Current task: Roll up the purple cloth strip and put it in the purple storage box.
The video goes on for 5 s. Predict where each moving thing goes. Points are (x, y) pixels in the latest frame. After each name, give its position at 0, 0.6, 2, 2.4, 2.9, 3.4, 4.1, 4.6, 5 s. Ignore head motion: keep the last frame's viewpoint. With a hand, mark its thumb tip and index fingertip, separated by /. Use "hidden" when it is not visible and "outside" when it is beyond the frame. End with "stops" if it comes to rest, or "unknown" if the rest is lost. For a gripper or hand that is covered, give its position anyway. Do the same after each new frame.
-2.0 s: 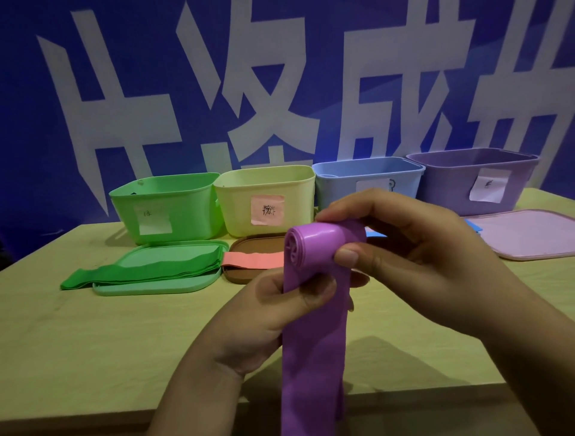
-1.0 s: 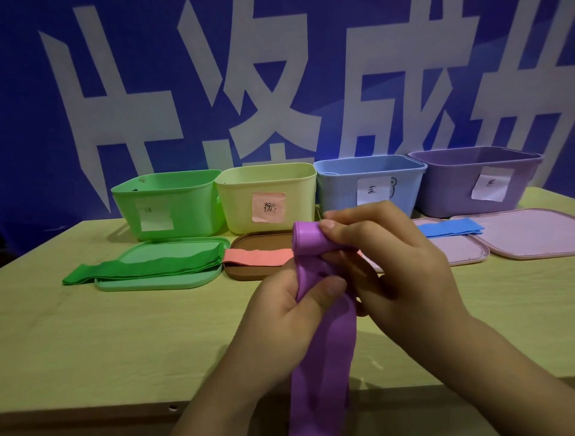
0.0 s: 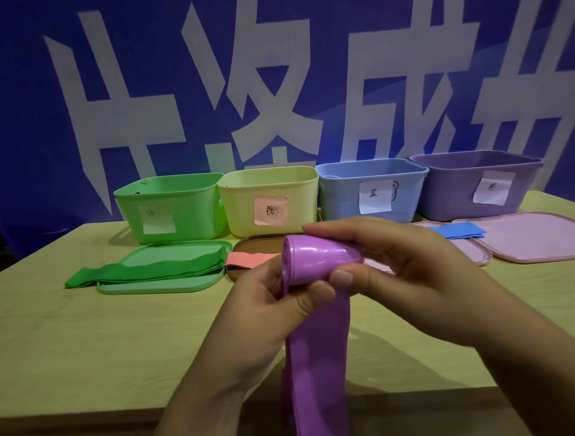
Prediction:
purple cloth strip: (316, 271) (311, 265) (326, 294) (328, 283) (321, 266) (351, 259) (363, 240) stops
left hand: (343, 296)/(343, 253) (352, 285)/(347, 245) (336, 259)/(351, 254) (332, 272)/(340, 238) (364, 276)/(359, 256) (356, 294)/(359, 274) (347, 273)/(332, 278) (347, 274)/(349, 281) (356, 264)/(338, 262)
right hand: (331, 272)/(298, 222) (320, 249)/(301, 199) (315, 280)/(304, 240) (318, 258)/(304, 225) (323, 245)/(306, 203) (393, 237)/(355, 219) (380, 206)/(369, 183) (392, 204)/(383, 181) (389, 202)/(379, 184)

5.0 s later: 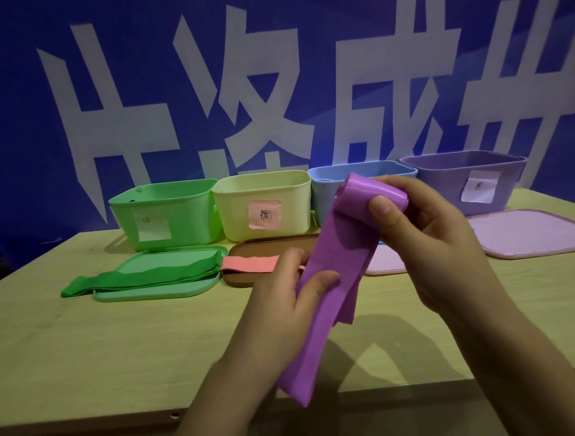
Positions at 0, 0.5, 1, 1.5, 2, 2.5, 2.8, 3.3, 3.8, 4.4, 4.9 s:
purple cloth strip: (349, 243) (347, 266) (326, 253) (331, 285) (327, 277) (321, 261) (321, 254) (327, 256) (327, 262) (321, 269) (316, 241)
left hand: (343, 263)/(326, 262) (345, 252)/(338, 253) (351, 273)/(356, 254) (339, 273)/(350, 256) (328, 269)/(337, 242) (344, 301)/(312, 236) (334, 279)/(335, 243) (337, 281)/(336, 261) (327, 265)/(335, 249) (334, 256)/(326, 232) (336, 246)/(289, 229)
right hand: (371, 203)/(362, 187) (351, 229)/(336, 207) (335, 237)/(327, 206) (329, 265)/(318, 223) (326, 247)/(310, 203) (329, 258)/(315, 221) (338, 253)/(320, 210) (335, 243)/(331, 204) (324, 267)/(321, 228) (349, 229)/(311, 208) (337, 239)/(307, 233)

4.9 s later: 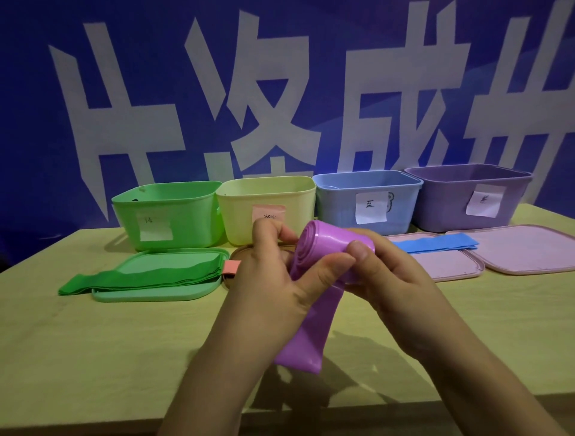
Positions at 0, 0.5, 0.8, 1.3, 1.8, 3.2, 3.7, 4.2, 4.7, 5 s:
purple cloth strip: (328, 252) (348, 249) (347, 249) (345, 249) (366, 236) (358, 255) (352, 261) (342, 277) (337, 277) (343, 279)
left hand: (351, 258)/(299, 238) (334, 264)/(323, 246) (330, 267)/(326, 271) (324, 257)/(317, 256) (348, 275)/(335, 276) (375, 283)/(363, 254) (358, 300)/(356, 276) (348, 290)/(356, 278) (359, 291)/(345, 274) (344, 300)/(342, 270)
right hand: (352, 251)/(318, 243) (381, 239)/(346, 222) (360, 250)/(349, 226) (352, 255)/(356, 226) (374, 228)/(387, 207) (373, 256)/(364, 224) (362, 271)/(357, 223) (341, 291)/(335, 244) (347, 293)/(339, 242) (347, 301)/(342, 249)

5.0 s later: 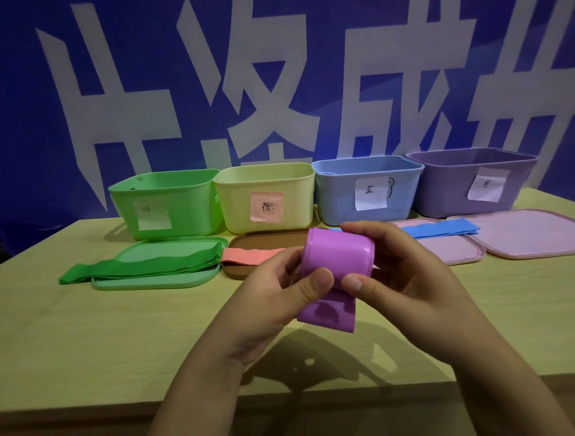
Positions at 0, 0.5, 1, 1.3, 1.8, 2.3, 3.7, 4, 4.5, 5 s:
purple cloth strip: (338, 263) (333, 258) (324, 264) (332, 275) (342, 281) (355, 295) (377, 102) (416, 75) (431, 80) (449, 91)
left hand: (338, 282)/(338, 254) (351, 275)/(343, 255) (353, 277)/(333, 248) (365, 310)/(334, 241) (345, 264)/(334, 240) (348, 246)/(349, 265) (390, 144)/(366, 126) (421, 126)/(389, 106) (422, 127)/(409, 109) (409, 141)/(407, 110)
right hand: (342, 284)/(337, 232) (338, 285)/(333, 233) (329, 296)/(320, 253) (368, 227)/(345, 228) (355, 246)/(346, 249) (350, 278)/(356, 261) (410, 96)/(406, 105) (401, 119)/(405, 98) (405, 114)/(421, 102) (434, 121)/(445, 104)

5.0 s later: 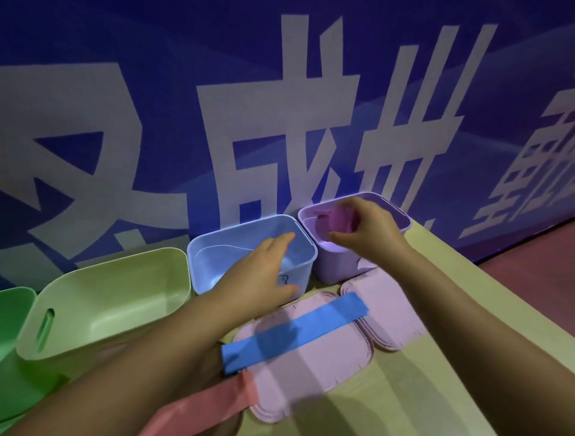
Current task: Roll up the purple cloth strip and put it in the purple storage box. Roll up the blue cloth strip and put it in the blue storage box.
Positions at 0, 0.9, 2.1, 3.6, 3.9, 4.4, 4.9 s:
purple cloth strip: (340, 220) (327, 243) (340, 244) hidden hidden hidden hidden
blue cloth strip: (295, 333) (295, 333) (302, 329) outside outside outside outside
left hand: (300, 284)/(295, 226) (277, 271)/(271, 230) (277, 389)/(267, 330) unknown
right hand: (325, 237)/(335, 205) (335, 254)/(324, 241) (345, 317)/(358, 311) unknown

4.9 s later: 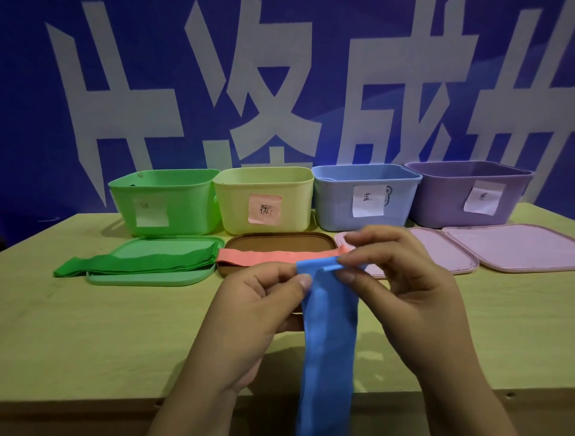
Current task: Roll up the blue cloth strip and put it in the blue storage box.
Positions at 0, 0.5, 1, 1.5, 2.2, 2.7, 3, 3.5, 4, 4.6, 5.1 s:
blue cloth strip: (328, 342) (332, 348) (336, 352) (336, 351) (327, 351) (336, 353) (326, 359) (333, 366) (327, 367) (332, 366) (319, 370)
left hand: (310, 278)/(327, 277) (315, 278)/(344, 260) (318, 283)/(353, 269) (324, 292)/(348, 258) (321, 293)/(338, 260) (326, 297)/(338, 264) (322, 307)/(332, 267) (324, 303)/(325, 277) (311, 293)/(321, 263) (329, 305)/(334, 268) (307, 299)/(311, 263)
right hand: (341, 271)/(334, 258) (339, 279)/(335, 265) (337, 284)/(344, 280) (335, 284)/(346, 262) (354, 286)/(342, 246) (353, 283)/(343, 270) (344, 294)/(340, 280) (340, 306)/(344, 294) (347, 299)/(347, 290) (345, 299)/(344, 292) (323, 301)/(332, 251)

